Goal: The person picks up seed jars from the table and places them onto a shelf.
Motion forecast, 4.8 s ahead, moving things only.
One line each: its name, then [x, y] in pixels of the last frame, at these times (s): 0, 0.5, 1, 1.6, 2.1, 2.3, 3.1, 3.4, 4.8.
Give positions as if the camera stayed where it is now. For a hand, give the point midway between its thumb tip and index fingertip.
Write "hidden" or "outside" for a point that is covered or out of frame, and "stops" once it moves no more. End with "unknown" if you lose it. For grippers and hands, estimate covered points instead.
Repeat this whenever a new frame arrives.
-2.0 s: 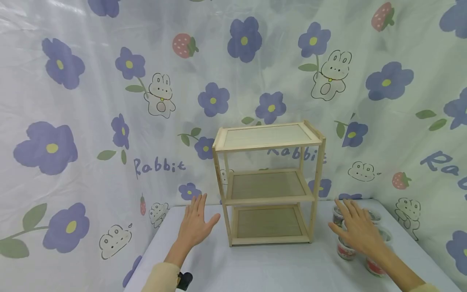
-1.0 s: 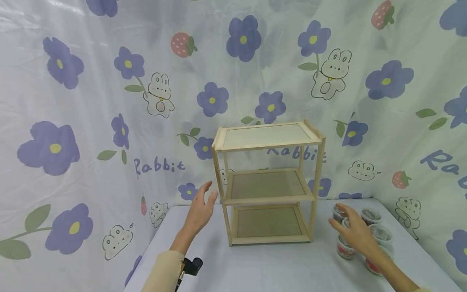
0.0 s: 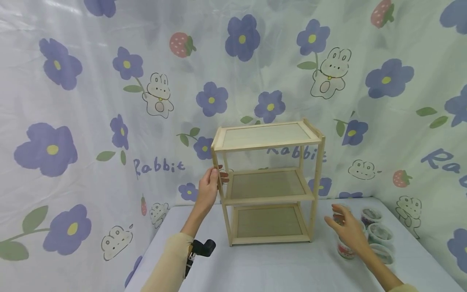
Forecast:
seed jar with red label: [381, 258] [381, 258] [381, 258] [381, 258] [381, 258] [374, 258] [379, 258] [386, 243] [336, 122]
right hand: [323, 213] [328, 216] [348, 221] [384, 239] [383, 255] [375, 253] [384, 252] [389, 234] [338, 111]

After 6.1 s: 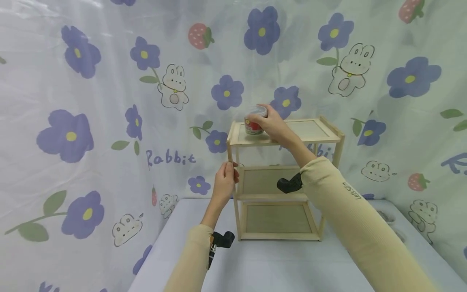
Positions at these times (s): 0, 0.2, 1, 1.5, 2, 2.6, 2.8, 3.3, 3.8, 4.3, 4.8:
right hand: [246, 109] [242, 113] [241, 113] [250, 109] [270, 111] [307, 134] [332, 155] [369, 203] [369, 231] [362, 241] [355, 241]

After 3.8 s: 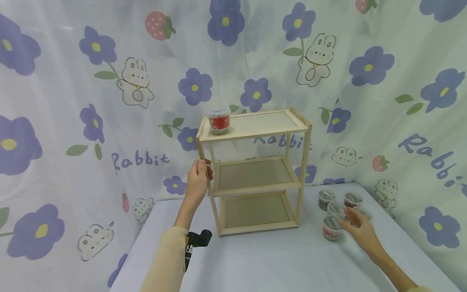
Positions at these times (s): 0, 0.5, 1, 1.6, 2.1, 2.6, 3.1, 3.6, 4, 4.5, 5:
seed jar with red label: [332, 228] [333, 228] [332, 228] [333, 228] [334, 229] [336, 229] [344, 216] [344, 203] [344, 184] [334, 148] [322, 117]
right hand: [339, 216] [334, 225] [327, 226] [327, 225] [328, 226] [331, 225] [339, 212] [339, 198] [337, 175] [326, 142] [311, 111]

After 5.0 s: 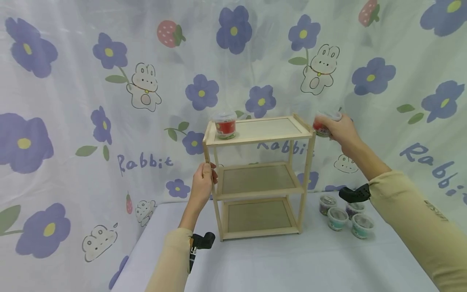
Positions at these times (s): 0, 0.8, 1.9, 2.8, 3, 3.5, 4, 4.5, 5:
seed jar with red label: [326, 124] [299, 108] [285, 120] stops
right hand: [315, 118] [289, 99] [278, 105] [312, 96] [322, 106] [339, 128] [355, 147] [370, 171] [372, 197]

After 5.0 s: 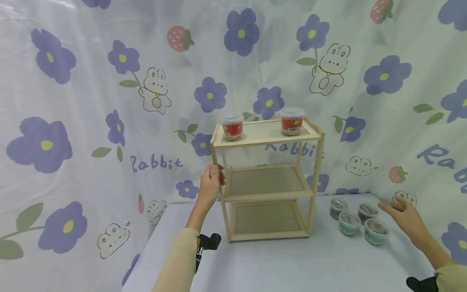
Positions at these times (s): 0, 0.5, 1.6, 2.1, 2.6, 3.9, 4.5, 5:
seed jar with teal label: [376, 232] [376, 232] [382, 234] [373, 232] [362, 230] [288, 194] [259, 178] [241, 174]
right hand: [387, 201] [380, 219] [377, 229] unknown

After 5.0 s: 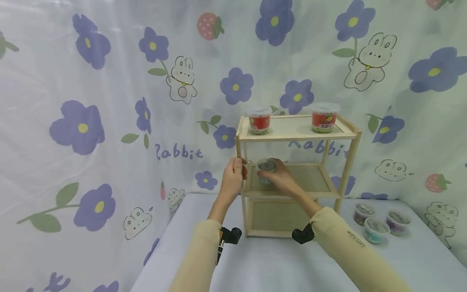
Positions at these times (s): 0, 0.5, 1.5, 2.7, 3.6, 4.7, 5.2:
right hand: [256, 166] [251, 169] [254, 168] [345, 206] [397, 223] [378, 221] [375, 218]

